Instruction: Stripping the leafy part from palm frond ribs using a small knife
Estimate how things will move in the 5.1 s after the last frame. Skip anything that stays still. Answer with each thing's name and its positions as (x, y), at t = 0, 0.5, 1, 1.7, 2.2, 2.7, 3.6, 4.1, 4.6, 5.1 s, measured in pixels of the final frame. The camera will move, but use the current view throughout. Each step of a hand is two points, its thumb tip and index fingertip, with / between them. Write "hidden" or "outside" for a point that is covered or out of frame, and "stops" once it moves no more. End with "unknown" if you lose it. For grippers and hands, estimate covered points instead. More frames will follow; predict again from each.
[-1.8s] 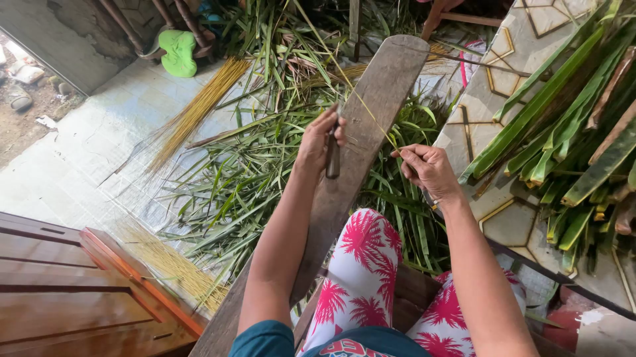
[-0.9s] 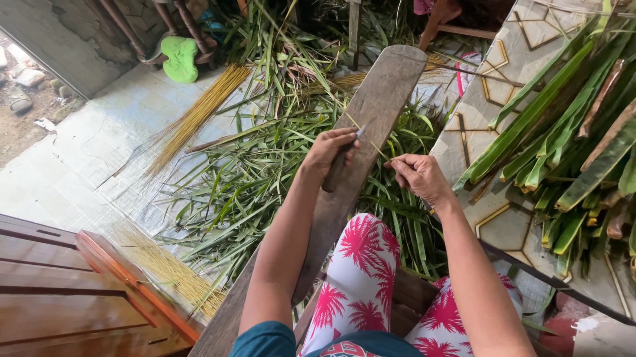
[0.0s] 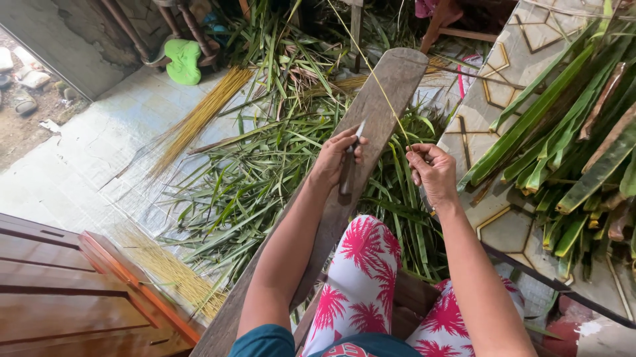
small knife with dark wooden handle: (351, 157) (374, 171) (374, 168) (365, 170) (350, 157) (319, 141) (364, 166) (345, 156) (317, 148) (293, 139)
thin yellow palm rib: (370, 69) (344, 83) (338, 89) (332, 94) (325, 96) (312, 109) (331, 95) (322, 100) (310, 111) (307, 114)
left hand: (353, 135)/(359, 124) (380, 153)/(384, 144) (380, 154)/(383, 149) (376, 152)/(380, 149) (359, 140)/(362, 136) (315, 119)/(317, 114) (372, 152)/(376, 147) (352, 140)/(355, 136) (320, 126)/(321, 120) (285, 120)/(284, 113)
right hand: (408, 152)/(410, 147) (395, 161)/(398, 153) (398, 162)/(397, 157) (397, 163)/(394, 159) (395, 166)/(391, 162) (392, 170)/(389, 167) (393, 167)/(394, 159) (391, 171)/(391, 163) (389, 175)/(388, 168) (390, 175)/(387, 169)

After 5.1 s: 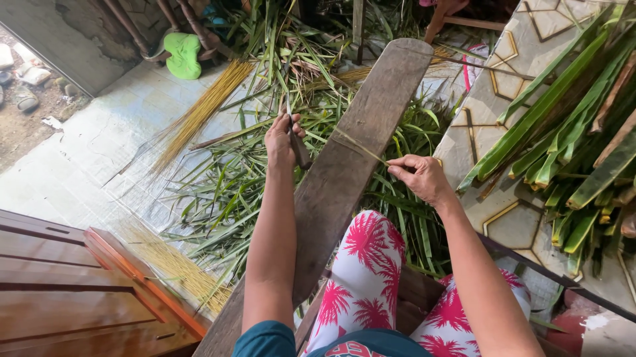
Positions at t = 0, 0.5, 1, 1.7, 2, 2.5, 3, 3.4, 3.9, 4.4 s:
small knife with dark wooden handle: (293, 135) (336, 152) (307, 139) (343, 156) (336, 153) (303, 140) (327, 155) (328, 151) (291, 137) (319, 152)
thin yellow palm rib: (306, 109) (319, 98) (310, 110) (321, 94) (319, 97) (302, 111) (326, 89) (313, 99) (301, 112) (303, 107)
left hand: (284, 115)/(283, 108) (342, 131)/(347, 123) (303, 115)/(304, 107) (347, 132)/(351, 123) (340, 127)/(343, 120) (297, 116)/(298, 107) (332, 125)/(335, 116) (334, 129)/(337, 120) (283, 115)/(283, 107) (322, 127)/(324, 122)

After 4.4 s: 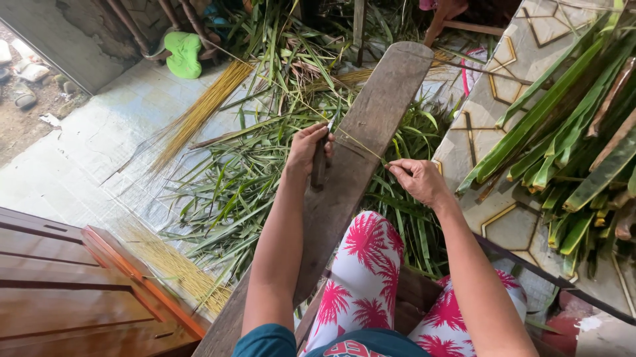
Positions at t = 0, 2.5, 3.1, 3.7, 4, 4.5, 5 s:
small knife with dark wooden handle: (321, 152) (305, 157) (305, 163) (346, 168) (378, 166) (379, 153) (388, 167)
thin yellow palm rib: (306, 107) (475, 100) (406, 66) (359, 77) (366, 73) (369, 68) (387, 80)
left hand: (324, 127)/(326, 122) (306, 124)/(310, 131) (300, 148)/(301, 144) (351, 146)/(359, 138) (385, 150)/(391, 143) (383, 137)/(389, 127) (399, 152)/(406, 144)
right hand: (393, 170)/(388, 167) (517, 245)/(502, 236) (433, 177)/(423, 166) (403, 163)/(396, 168) (402, 158)/(397, 160) (406, 163)/(400, 165) (413, 154)/(406, 156)

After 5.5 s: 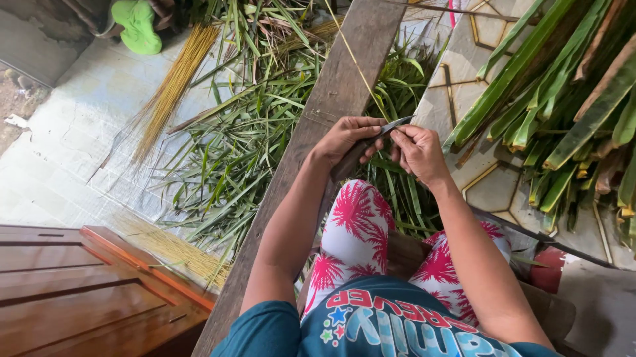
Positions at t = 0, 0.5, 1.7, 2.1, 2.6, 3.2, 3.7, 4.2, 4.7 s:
small knife with dark wooden handle: (366, 146) (350, 131) (371, 141) (368, 141) (365, 139) (348, 128) (328, 132) (361, 144) (357, 140)
thin yellow palm rib: (351, 54) (340, 55) (336, 46) (333, 45) (332, 45) (312, 54) (305, 54) (313, 59) (303, 61)
left hand: (376, 130)/(382, 124) (358, 112)/(364, 103) (377, 124)/(382, 114) (375, 122)/(379, 113) (371, 120)/(374, 114) (348, 107)/(350, 100) (329, 106)/(331, 97) (369, 124)/(374, 117) (363, 122)/(366, 116)
right hand: (395, 132)/(388, 134) (390, 136)/(383, 140) (385, 128)/(382, 134) (378, 129)/(385, 127) (383, 126)/(384, 121) (381, 132)/(380, 127) (378, 133)/(376, 128) (385, 130)/(383, 125) (382, 131)/(379, 122)

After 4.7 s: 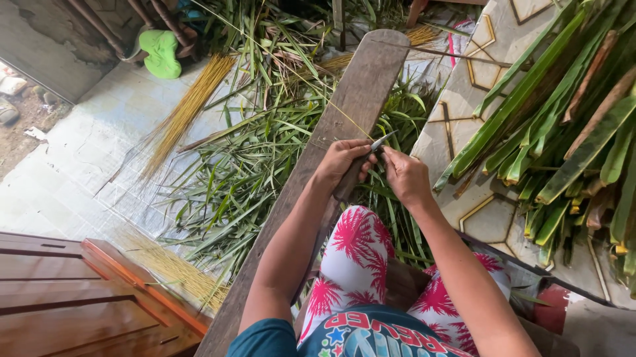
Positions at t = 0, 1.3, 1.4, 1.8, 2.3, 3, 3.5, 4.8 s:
small knife with dark wooden handle: (360, 164) (333, 159) (322, 155) (361, 167) (339, 159) (358, 166) (327, 143) (328, 140)
thin yellow palm rib: (313, 89) (298, 99) (297, 103) (335, 77) (317, 92) (323, 82) (313, 93) (332, 94)
left hand: (366, 147)/(370, 142) (342, 136)/(345, 133) (327, 130)/(331, 125) (367, 149)/(373, 139) (345, 134)/(348, 124) (365, 148)/(372, 140) (325, 120)/(326, 108) (328, 116)/(331, 104)

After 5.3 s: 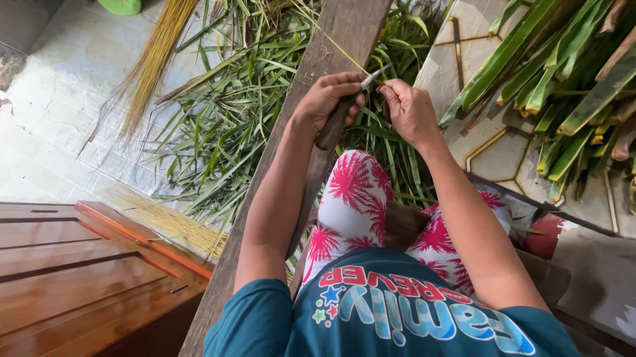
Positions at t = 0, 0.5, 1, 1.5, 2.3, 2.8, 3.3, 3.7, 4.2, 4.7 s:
small knife with dark wooden handle: (348, 104) (311, 80) (358, 105) (343, 96) (349, 102) (317, 85) (357, 106) (354, 102) (312, 80) (356, 106)
thin yellow palm rib: (320, 30) (315, 34) (336, 16) (330, 22) (327, 23) (335, 15) (334, 12) (319, 19) (313, 21) (339, 13)
left hand: (356, 86)/(363, 78) (304, 50)/(305, 33) (366, 86)/(373, 76) (348, 71)/(355, 63) (358, 84)/(367, 76) (312, 53)/(317, 37) (364, 86)/(372, 74) (361, 85)/(368, 77) (305, 53)/(309, 37) (363, 87)/(370, 75)
right hand: (383, 86)/(378, 92) (383, 91)/(379, 94) (385, 85)/(379, 95) (381, 86)/(377, 99) (382, 90)/(380, 92) (384, 88)/(379, 89) (383, 84)/(378, 93) (383, 86)/(377, 94) (382, 91)/(376, 104) (381, 90)/(380, 108)

